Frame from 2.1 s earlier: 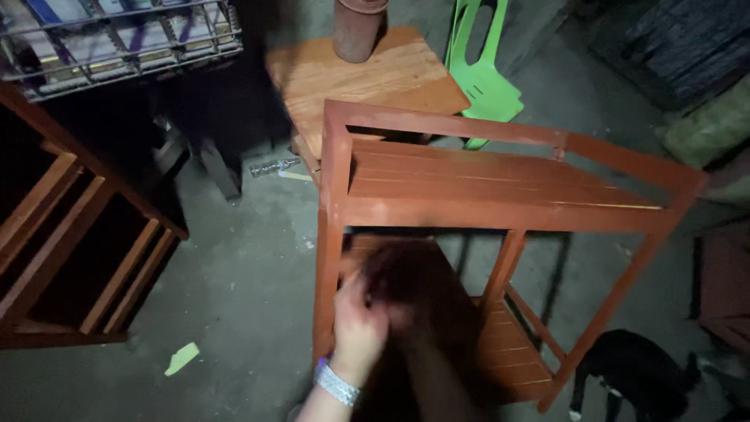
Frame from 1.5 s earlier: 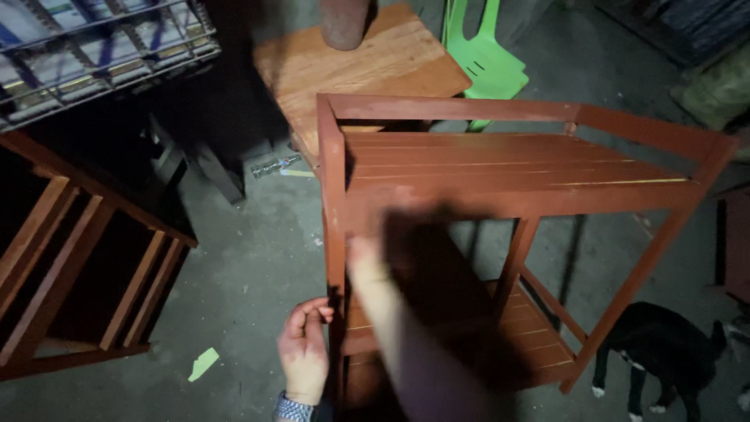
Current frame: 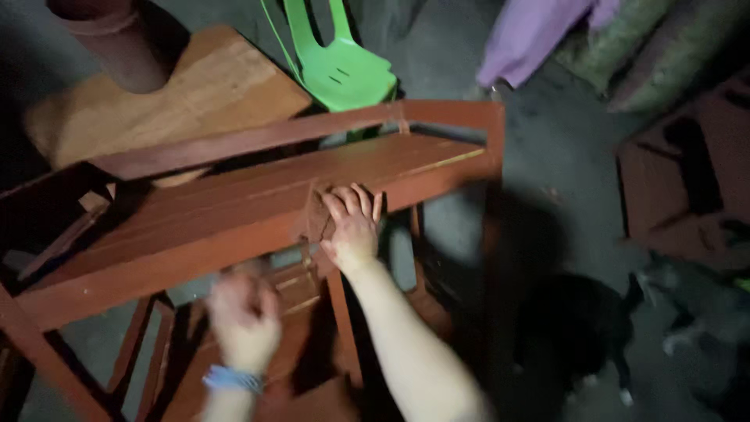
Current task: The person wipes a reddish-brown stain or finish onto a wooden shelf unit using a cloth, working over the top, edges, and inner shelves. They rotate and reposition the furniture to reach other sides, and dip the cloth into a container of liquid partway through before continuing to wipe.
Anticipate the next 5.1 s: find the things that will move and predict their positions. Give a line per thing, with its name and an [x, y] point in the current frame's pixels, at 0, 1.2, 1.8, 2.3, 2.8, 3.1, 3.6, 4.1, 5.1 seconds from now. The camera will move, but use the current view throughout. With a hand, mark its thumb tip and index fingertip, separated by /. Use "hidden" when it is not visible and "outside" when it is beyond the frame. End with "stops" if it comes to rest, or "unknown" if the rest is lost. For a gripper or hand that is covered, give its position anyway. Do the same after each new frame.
reddish-brown stained cloth: [325, 213] [307, 221] [232, 255] outside outside outside [107, 385] [75, 342] [119, 386]
left hand: [271, 286]/[259, 273] [18, 316]/outside [33, 317]/outside outside/[20, 314] outside/[28, 365] outside [55, 410]/[45, 394] [64, 340]/[45, 317] [66, 363]/[69, 346]
right hand: [331, 244]/[329, 199] [312, 235]/[311, 195] [239, 269]/[235, 238] [9, 393]/outside [13, 391]/[9, 370] outside/[96, 418] [150, 362]/[161, 316] [57, 369]/[102, 318] [184, 381]/[209, 350]

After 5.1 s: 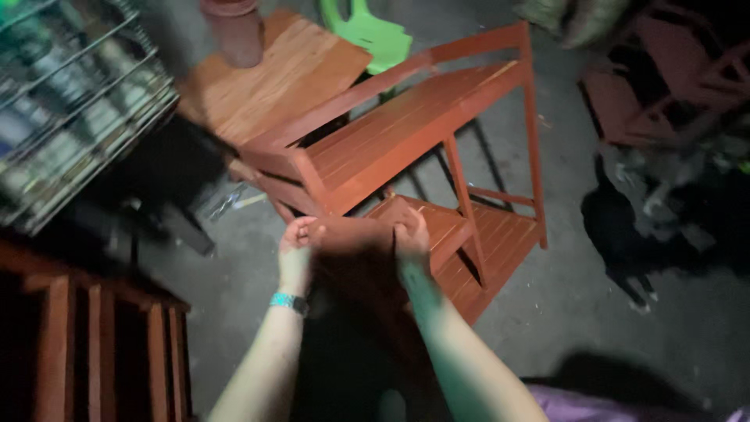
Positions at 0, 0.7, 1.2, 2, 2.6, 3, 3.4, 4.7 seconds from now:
reddish-brown stained cloth: [357, 234] [328, 225] [311, 218] [319, 217] [371, 317] [382, 307] [344, 265] [349, 268]
left hand: [322, 225]/[316, 218] [306, 226]/[307, 217] [292, 223]/[294, 213] [292, 247]/[296, 240] [321, 287]/[325, 284] [321, 296]/[329, 293] [314, 296]/[323, 292] [313, 285]/[319, 281]
right hand: [399, 221]/[406, 201] [332, 241]/[353, 214] [323, 210]/[334, 186] [322, 241]/[341, 216] [377, 327]/[394, 308] [412, 294]/[413, 278] [329, 278]/[361, 251] [340, 289]/[370, 267]

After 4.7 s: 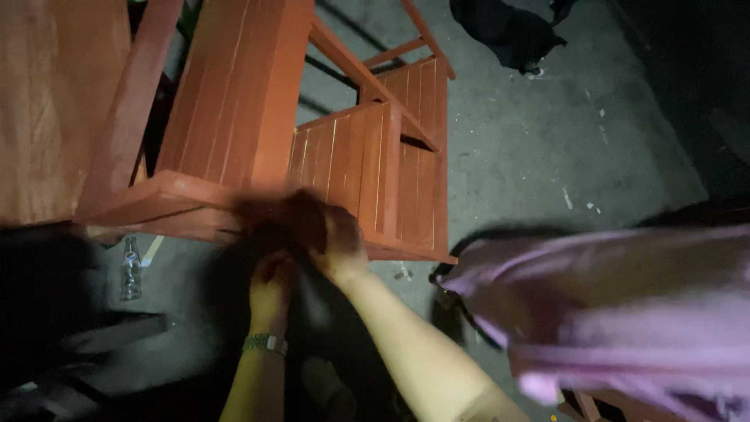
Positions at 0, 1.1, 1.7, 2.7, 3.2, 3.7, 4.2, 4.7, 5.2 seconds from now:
reddish-brown stained cloth: [305, 223] [419, 195] [401, 201] [366, 139] [363, 225] [376, 243] [373, 112] [369, 169] [362, 239]
left hand: [284, 264]/[287, 256] [354, 197]/[358, 185] [346, 267]/[347, 255] [347, 262]/[346, 255] [356, 289]/[353, 282] [367, 276]/[365, 267] [366, 243]/[363, 237] [363, 258]/[360, 251] [363, 287]/[361, 278]
right hand: [313, 247]/[324, 205] [417, 177]/[421, 159] [403, 196]/[419, 167] [357, 148]/[363, 119] [369, 245]/[355, 221] [381, 234]/[364, 221] [367, 110]/[366, 92] [357, 182]/[356, 147] [364, 249]/[351, 224]

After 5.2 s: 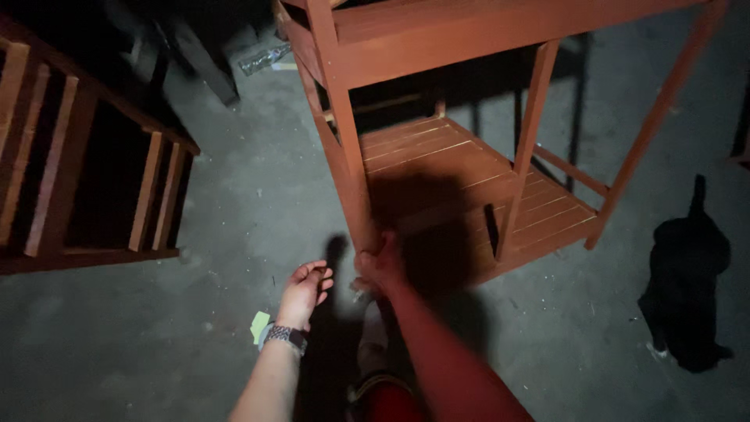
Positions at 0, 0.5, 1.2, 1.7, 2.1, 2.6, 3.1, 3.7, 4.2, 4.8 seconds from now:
reddish-brown stained cloth: [369, 244] [295, 275] [334, 188] [333, 90] [319, 34] [351, 59] [336, 58] [343, 73] [356, 69] [349, 54]
left hand: [320, 263]/[328, 258] [279, 262]/[286, 248] [304, 180]/[293, 154] [303, 94]/[284, 72] [289, 47]/[272, 23] [323, 90]/[322, 75] [310, 57]/[308, 33] [322, 75]/[320, 51] [337, 44]/[332, 37] [339, 67]/[335, 42]
right hand: [359, 249]/[380, 228] [309, 289]/[308, 248] [380, 215]/[396, 194] [399, 93]/[396, 61] [325, 2]/outside [341, 78]/[385, 30] [346, 45]/[386, 7] [349, 82]/[392, 30] [353, 84]/[392, 30] [346, 83]/[389, 30]

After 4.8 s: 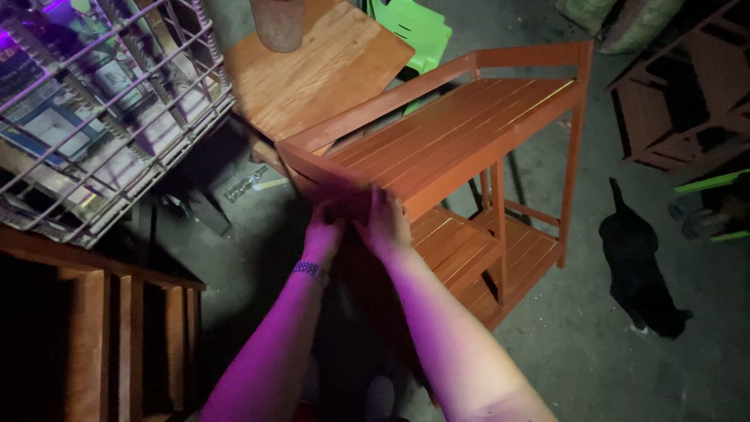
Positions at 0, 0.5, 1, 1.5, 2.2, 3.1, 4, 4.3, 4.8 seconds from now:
reddish-brown stained cloth: [352, 202] [352, 201] [351, 201] [349, 201] [335, 197] [396, 241] [420, 181] [409, 184] [394, 206]
left hand: [346, 213]/[337, 195] [348, 214]/[336, 196] [348, 215]/[340, 196] [345, 209]/[336, 194] [315, 185]/[306, 172] [382, 238]/[377, 217] [334, 232]/[335, 224] [332, 233]/[331, 226] [332, 224]/[327, 217]
right hand: [354, 222]/[377, 180] [355, 225]/[376, 188] [356, 223]/[377, 187] [357, 225]/[377, 190] [347, 180]/[364, 166] [408, 231]/[408, 211] [421, 183]/[430, 158] [388, 196]/[400, 175] [382, 215]/[399, 196]

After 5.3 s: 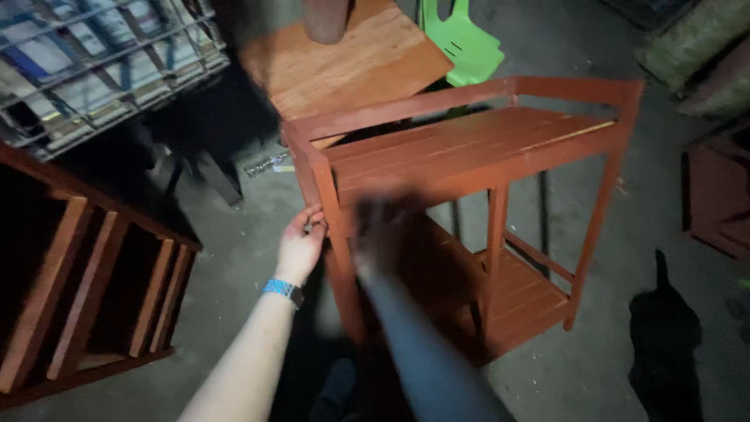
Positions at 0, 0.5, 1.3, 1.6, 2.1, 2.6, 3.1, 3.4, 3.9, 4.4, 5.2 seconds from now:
reddish-brown stained cloth: [381, 205] [399, 198] [376, 214] [372, 216] [376, 212] [365, 211] [363, 218] [356, 228] [350, 251] [355, 186] [366, 248]
left hand: [320, 223]/[318, 208] [319, 222]/[319, 208] [323, 218]/[325, 203] [325, 215]/[332, 206] [320, 204]/[327, 201] [328, 208]/[324, 203] [327, 209]/[322, 204] [321, 209]/[325, 205] [327, 216]/[330, 205] [306, 216]/[321, 214] [304, 268]/[312, 260]
right hand: [379, 202]/[398, 193] [394, 207]/[409, 183] [364, 218]/[371, 191] [366, 229]/[374, 193] [370, 233]/[374, 197] [348, 234]/[357, 204] [344, 242]/[357, 202] [346, 249]/[361, 207] [362, 274]/[371, 233] [325, 214]/[369, 184] [344, 271]/[377, 260]

